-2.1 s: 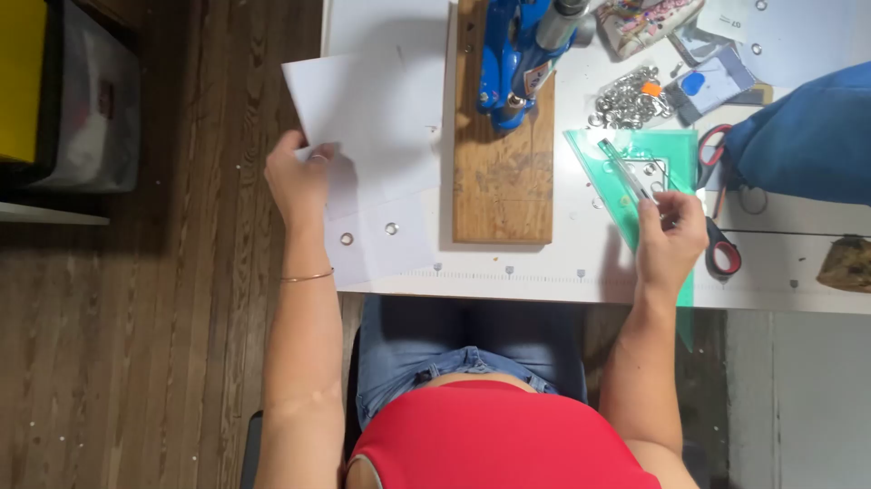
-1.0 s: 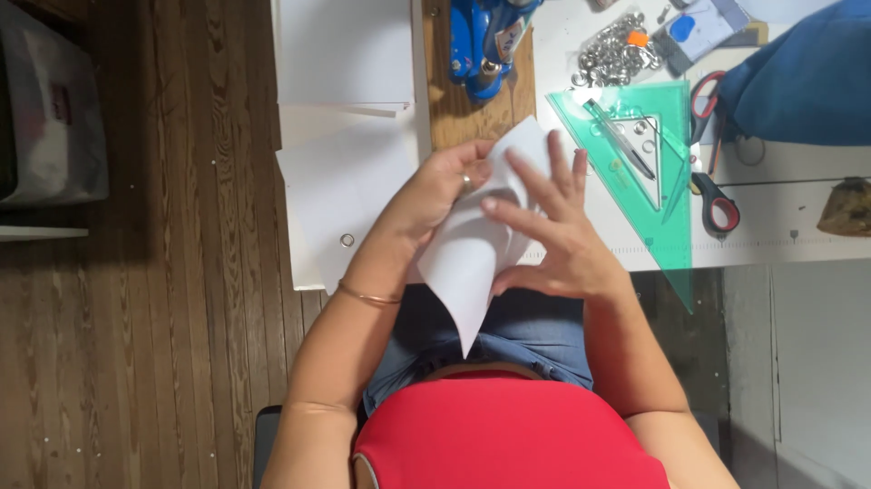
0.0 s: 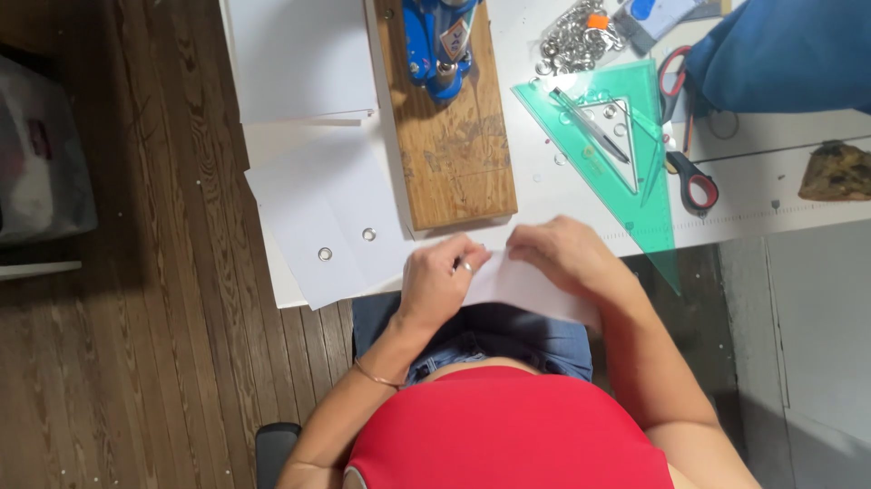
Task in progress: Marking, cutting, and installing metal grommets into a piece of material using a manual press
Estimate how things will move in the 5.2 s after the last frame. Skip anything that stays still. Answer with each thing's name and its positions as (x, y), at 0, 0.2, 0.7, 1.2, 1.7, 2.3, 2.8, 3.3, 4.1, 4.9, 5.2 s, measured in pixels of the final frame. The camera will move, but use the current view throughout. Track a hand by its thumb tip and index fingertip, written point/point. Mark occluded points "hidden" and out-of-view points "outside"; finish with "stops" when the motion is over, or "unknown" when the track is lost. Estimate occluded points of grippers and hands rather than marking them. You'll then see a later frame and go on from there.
white paper sheet: (524, 283) (522, 283) (531, 223) (525, 206) (523, 204) (521, 202) (522, 201) (521, 201) (521, 202) (522, 211) (513, 233)
left hand: (486, 253)/(480, 261) (490, 256)/(485, 260) (457, 210)/(453, 192) (466, 222)/(473, 201) (458, 224)/(474, 203) (449, 219)/(475, 200) (473, 215)/(477, 202) (476, 214)/(458, 203) (474, 215)/(470, 212) (461, 212)/(458, 199) (469, 234)/(459, 241)
right hand: (515, 253)/(518, 252) (510, 255)/(514, 255) (519, 187)/(528, 191) (496, 178)/(512, 172) (495, 177)/(513, 170) (512, 174)/(524, 171) (511, 170)/(522, 173) (508, 172)/(523, 174) (512, 180)/(527, 174) (521, 186)/(529, 179) (518, 213)/(524, 203)

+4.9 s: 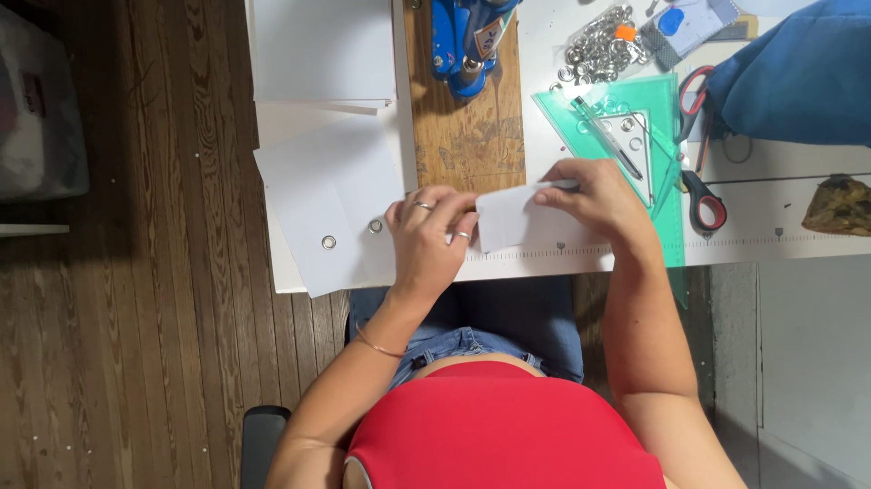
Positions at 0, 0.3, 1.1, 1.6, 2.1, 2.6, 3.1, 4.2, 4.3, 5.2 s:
white paper sheet: (536, 217) (525, 239) (549, 338) (490, 197) (434, 178) (440, 182) stops
left hand: (475, 213)/(474, 200) (481, 236)/(470, 242) (520, 301)/(524, 248) (471, 209)/(474, 203) (448, 212)/(443, 220) (459, 217)/(455, 221) (458, 216)/(454, 222) (456, 219)/(458, 221) stops
right hand: (537, 192)/(544, 186) (532, 220)/(539, 210) (556, 300)/(538, 314) (525, 200)/(524, 196) (547, 193)/(513, 193) (547, 195)/(516, 210) (548, 196)/(517, 210) (548, 210)/(518, 211) stops

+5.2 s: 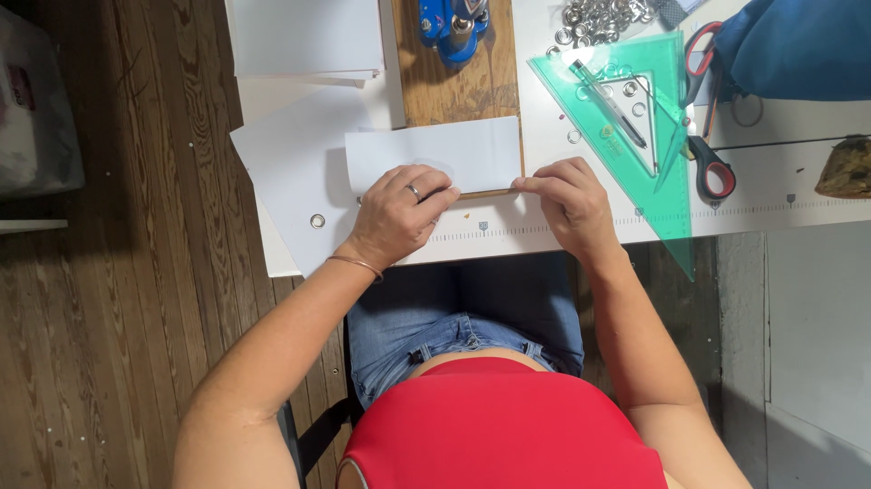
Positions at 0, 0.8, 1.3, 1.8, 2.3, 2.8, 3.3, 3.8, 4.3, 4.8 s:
left hand: (447, 196)/(451, 197) (456, 182)/(483, 174) (464, 184)/(480, 179) (465, 197)/(463, 183) (461, 190)/(459, 180) (447, 158)/(454, 140) (452, 164)/(454, 158) (467, 192)/(464, 184) (457, 191)/(461, 189) (447, 192)/(459, 189)
right hand: (547, 180)/(516, 181) (533, 183)/(520, 185) (551, 179)/(515, 180) (534, 186)/(515, 178) (516, 187)/(510, 179) (554, 169)/(564, 137) (508, 206)/(505, 202) (550, 169)/(512, 162) (551, 176)/(510, 166) (510, 172)/(505, 161)

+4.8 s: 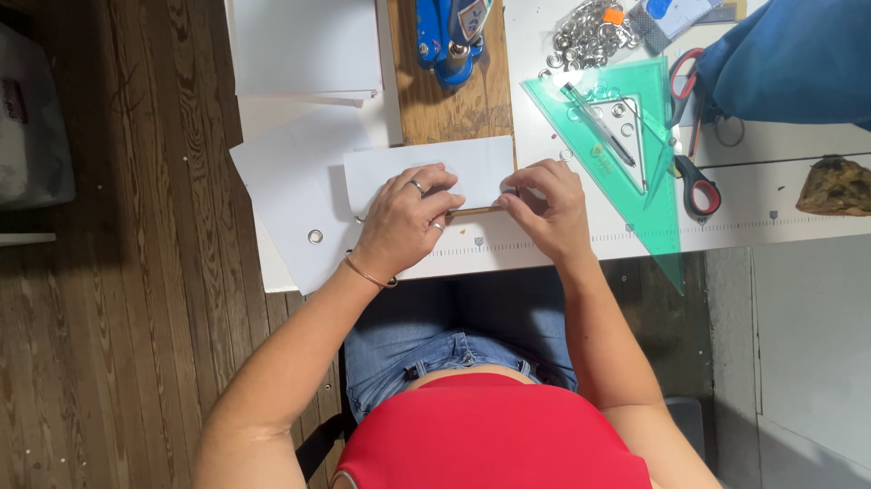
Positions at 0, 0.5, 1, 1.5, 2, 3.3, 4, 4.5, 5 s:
clear ballpoint pen: (599, 125) (599, 125) (599, 125) (599, 125) (599, 125) (540, 228) (543, 228) (538, 213) (556, 205)
left hand: (445, 208)/(457, 206) (443, 208)/(457, 208) (444, 207)/(456, 207) (444, 207)/(456, 207) (446, 210)/(456, 208) (450, 209)/(460, 205) (464, 212)/(477, 191) (456, 219)/(456, 197) (444, 183)/(449, 178)
right hand: (507, 189)/(502, 179) (507, 184)/(505, 179) (513, 185)/(507, 178) (527, 185)/(507, 177) (541, 186)/(513, 184) (521, 202)/(509, 204) (526, 201)/(513, 205) (503, 208)/(513, 191) (512, 176)/(528, 167)

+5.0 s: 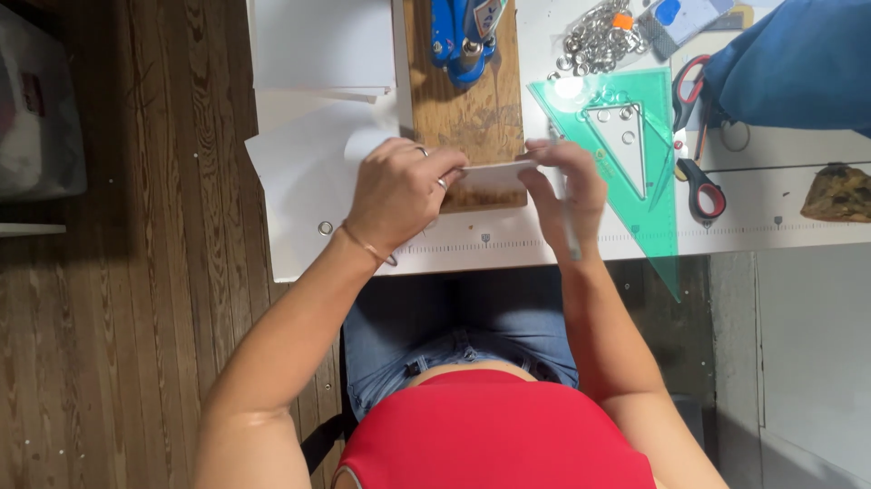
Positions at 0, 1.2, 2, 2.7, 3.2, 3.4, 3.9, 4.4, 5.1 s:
white paper sheet: (449, 166) (464, 193) (465, 184) (463, 185) (465, 185) (466, 185) (465, 186) (466, 187) (458, 188)
clear ballpoint pen: (565, 197) (555, 186) (548, 188) stops

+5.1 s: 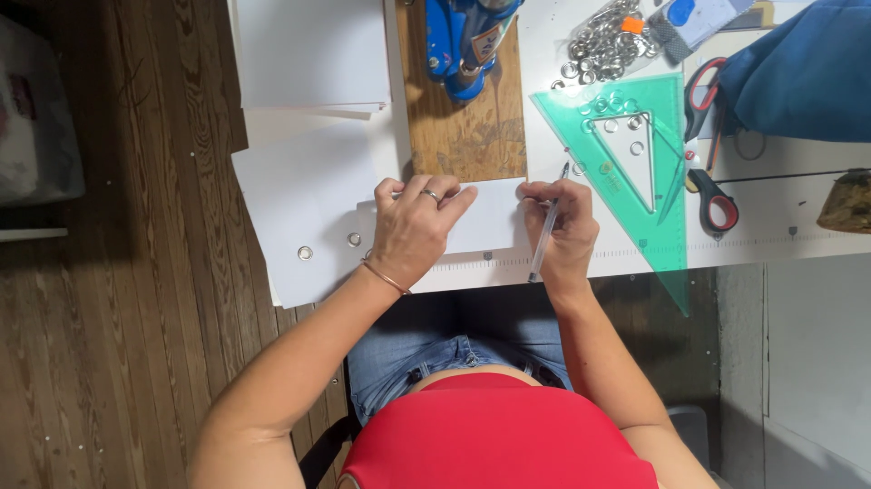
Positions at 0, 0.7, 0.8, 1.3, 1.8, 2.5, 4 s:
clear ballpoint pen: (548, 224) (539, 252) (533, 255) (554, 251) (540, 240) (524, 228) (556, 189)
red and black scissors: (701, 151) (701, 151) (701, 151) (701, 151) (701, 151) (701, 151) (799, 95)
left hand: (445, 196)/(470, 193) (460, 219)/(463, 206) (462, 218)/(461, 180) (457, 224)/(459, 222) (464, 215)/(457, 178) (464, 216)/(457, 183) (462, 209)/(463, 189)
right hand: (527, 200)/(547, 192) (504, 231)/(504, 227) (501, 231)/(503, 231) (514, 240)/(519, 245) (500, 219)/(508, 221) (489, 214)/(500, 216) (781, 128)/(796, 110)

